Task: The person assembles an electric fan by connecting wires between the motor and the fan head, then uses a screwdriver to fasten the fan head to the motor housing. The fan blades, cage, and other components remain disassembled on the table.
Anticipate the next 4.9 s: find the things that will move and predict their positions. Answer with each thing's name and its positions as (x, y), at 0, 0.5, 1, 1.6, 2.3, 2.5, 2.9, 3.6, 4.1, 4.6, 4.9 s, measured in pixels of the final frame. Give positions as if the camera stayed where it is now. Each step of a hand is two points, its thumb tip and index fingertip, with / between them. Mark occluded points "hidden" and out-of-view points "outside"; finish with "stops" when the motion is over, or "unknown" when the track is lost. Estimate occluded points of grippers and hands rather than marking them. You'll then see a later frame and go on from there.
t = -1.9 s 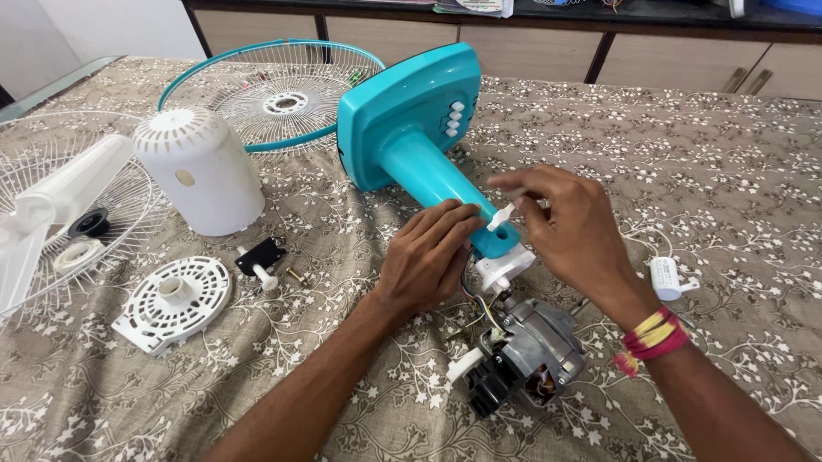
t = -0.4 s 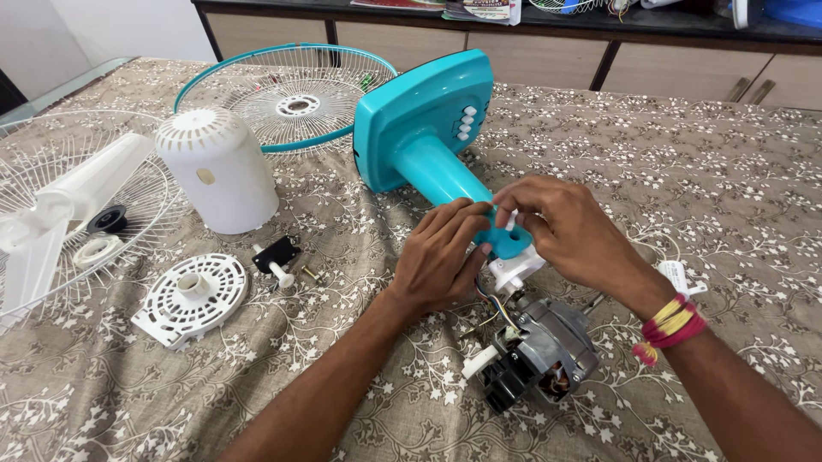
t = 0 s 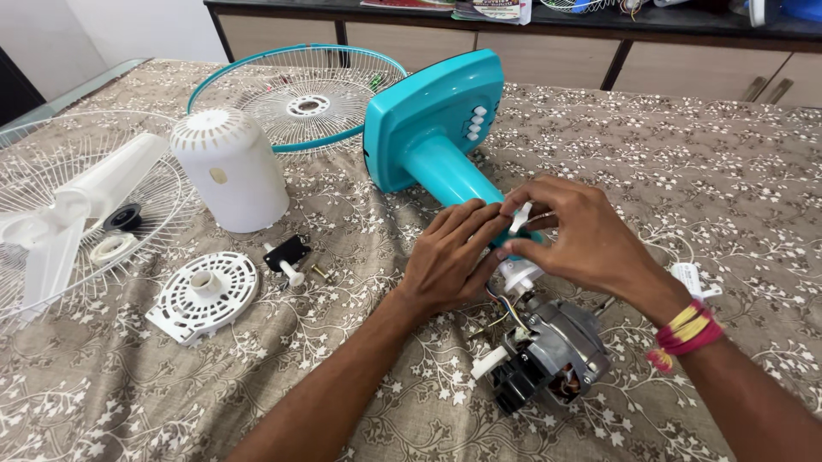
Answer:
teal fan base with neck: (434, 144) (434, 144) (434, 144) (434, 144) (440, 149) (440, 147) (436, 145) (428, 129) (383, 128) (400, 139) (410, 139)
white wing knob bolt: (520, 218) (533, 194) (351, 262) (276, 335) (291, 328) stops
metal fan motor: (552, 353) (552, 353) (552, 353) (552, 353) (552, 353) (552, 353) (567, 361) (557, 372) (568, 360) (558, 364) (551, 356)
white plastic pivot bracket: (521, 275) (521, 275) (521, 275) (521, 275) (521, 275) (529, 276) (517, 279) (514, 280) (550, 261) (558, 265) (555, 268)
left hand: (507, 248)/(504, 214) (500, 243)/(496, 209) (491, 247)/(488, 206) (499, 243)/(496, 211) (459, 208)/(442, 204) (462, 207)/(443, 208) (471, 207)/(478, 205) (469, 201)/(478, 195) (433, 172)/(436, 172) (451, 191)/(444, 192) (448, 200)/(433, 189)
right hand: (513, 250)/(511, 214) (518, 197)/(528, 186) (352, 283)/(340, 272) (271, 318)/(262, 315) (554, 224)/(562, 219) (549, 251)/(552, 250) (524, 255)/(526, 248) (526, 262)/(531, 238) (569, 255)/(546, 239) (574, 255)/(554, 240) (574, 261)/(559, 241)

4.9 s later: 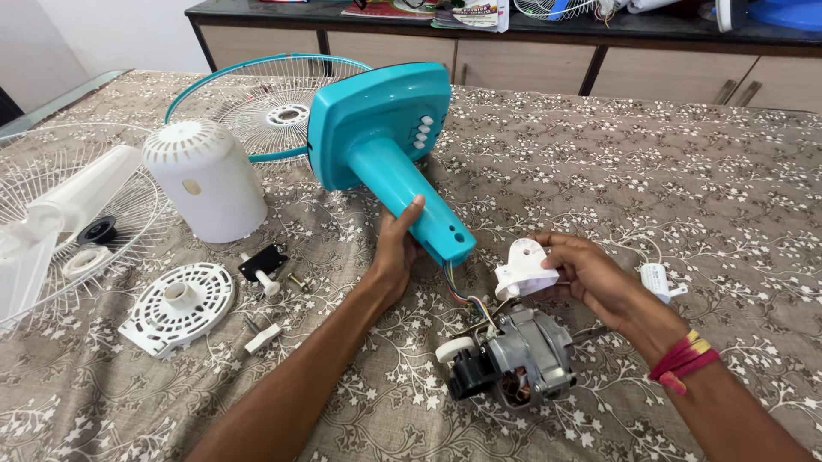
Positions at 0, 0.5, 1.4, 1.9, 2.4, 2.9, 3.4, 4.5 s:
teal fan base with neck: (381, 145) (369, 136) (370, 132) (437, 129) (407, 127) (389, 136) (389, 142) (382, 146)
white plastic pivot bracket: (525, 269) (522, 272) (522, 278) (511, 286) (515, 285) (544, 287) (532, 291) (532, 291)
bundle of colored wires: (465, 296) (465, 296) (465, 296) (465, 296) (465, 296) (465, 296) (465, 296) (497, 257)
left hand: (419, 205)/(407, 194) (375, 182)/(414, 182) (354, 167)/(425, 176) (440, 186)/(445, 213) (390, 186)/(431, 190) (369, 188)/(406, 197) (408, 197)/(366, 163) (493, 257)/(490, 217)
right hand: (545, 262)/(532, 243) (539, 259)/(529, 250) (534, 267)/(526, 255) (517, 265)/(517, 262) (518, 264)/(525, 255) (522, 271)/(536, 251) (509, 269)/(505, 259) (515, 252)/(508, 240)

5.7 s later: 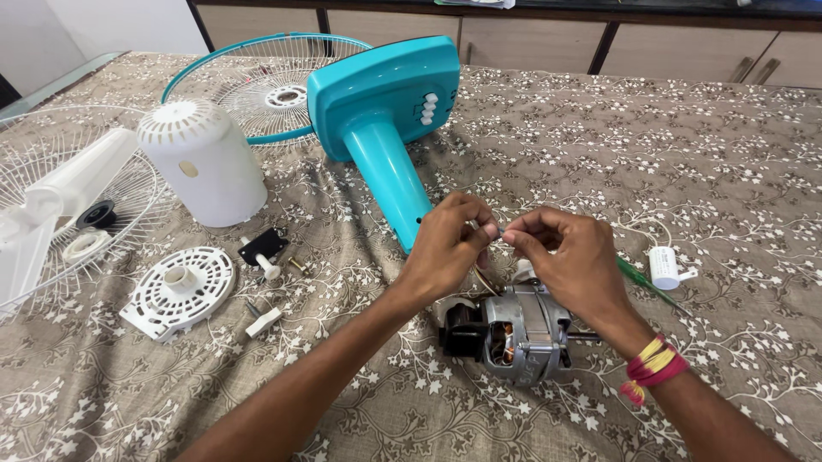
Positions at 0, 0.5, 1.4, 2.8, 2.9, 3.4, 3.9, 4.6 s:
bundle of colored wires: (495, 244) (487, 248) (483, 251) (475, 238) (475, 240) (485, 231) stops
left hand: (492, 230)/(487, 236) (491, 232)/(491, 245) (493, 231)/(493, 236) (469, 208)/(478, 214) (471, 207)/(475, 215) (486, 222)/(469, 223) (485, 236)/(462, 243) (489, 227)/(487, 200)
right hand: (505, 236)/(508, 233) (506, 249)/(511, 235) (506, 249)/(504, 240) (501, 237)/(496, 243) (504, 233)/(499, 240) (519, 218)/(514, 225) (501, 230)/(494, 224) (502, 230)/(501, 217)

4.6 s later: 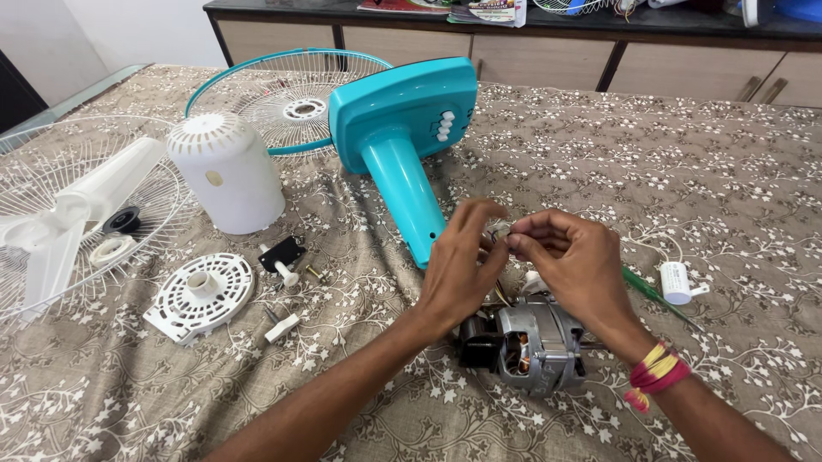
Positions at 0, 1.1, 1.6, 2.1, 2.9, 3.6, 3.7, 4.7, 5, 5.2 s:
left hand: (505, 241)/(503, 215) (509, 247)/(503, 243) (510, 248)/(505, 245) (502, 251)/(499, 245) (500, 255)/(500, 248) (501, 247)/(492, 239) (499, 245)/(489, 240) (496, 258)/(485, 221) (489, 269)/(487, 225) (494, 248)/(487, 223)
right hand: (518, 244)/(516, 232) (523, 231)/(533, 235) (517, 238)/(521, 235) (536, 216)/(533, 221) (511, 245)/(514, 248) (511, 248)/(505, 250) (508, 252)/(503, 250) (508, 239)/(502, 248) (527, 237)/(515, 238) (516, 261)/(517, 246)

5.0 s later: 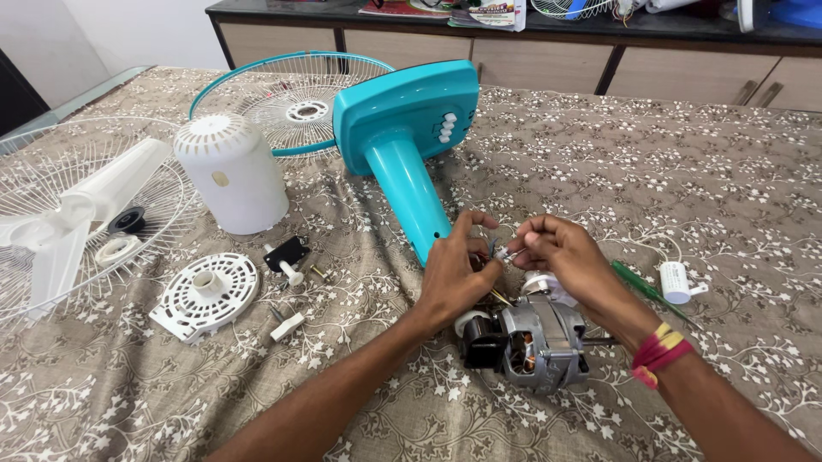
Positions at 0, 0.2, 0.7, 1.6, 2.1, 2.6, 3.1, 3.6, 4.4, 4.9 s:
metal fan motor: (533, 343) (533, 343) (533, 343) (533, 343) (533, 343) (533, 343) (541, 340) (541, 317) (549, 327) (547, 328)
white plastic pivot bracket: (545, 285) (545, 285) (545, 285) (545, 285) (545, 285) (545, 285) (566, 282) (603, 233) (630, 262) (626, 282)
bundle of colored wires: (501, 257) (500, 256) (500, 256) (491, 265) (531, 238) stops
left hand: (490, 267)/(488, 224) (495, 247)/(488, 222) (504, 254)/(496, 232) (472, 221)/(472, 213) (457, 222)/(452, 213) (505, 245)/(497, 252) (546, 393)/(530, 302) (515, 330)/(562, 281) (521, 365)/(572, 306) (569, 349)/(556, 290)
right hand: (528, 236)/(516, 237) (517, 260)/(518, 245) (522, 258)/(524, 241) (573, 285)/(572, 277) (608, 288)/(609, 291) (631, 292)/(612, 299) (584, 351)/(579, 350) (584, 330)/(584, 326) (626, 300)/(618, 266) (618, 312)/(623, 272)

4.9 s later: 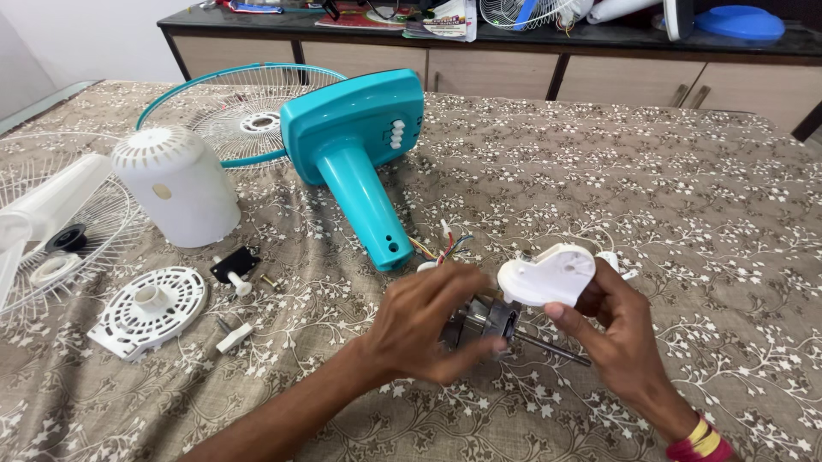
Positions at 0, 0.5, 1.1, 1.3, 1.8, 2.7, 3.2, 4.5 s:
white plastic pivot bracket: (548, 276) (549, 279) (536, 289) (523, 291) (511, 291) (489, 268) (493, 269) (496, 262)
left hand: (500, 342)/(488, 287) (498, 323)/(485, 292) (489, 294)/(486, 287) (483, 293)/(480, 283) (472, 288)/(478, 278) (450, 288)/(475, 264) (463, 287)/(483, 258) (481, 264)/(471, 238)
right hand: (549, 305)/(556, 267) (548, 311)/(560, 279) (535, 330)/(564, 313) (525, 336)/(545, 320) (520, 325)/(554, 281) (490, 281)/(498, 265) (498, 289)/(505, 264) (531, 285)/(525, 264)

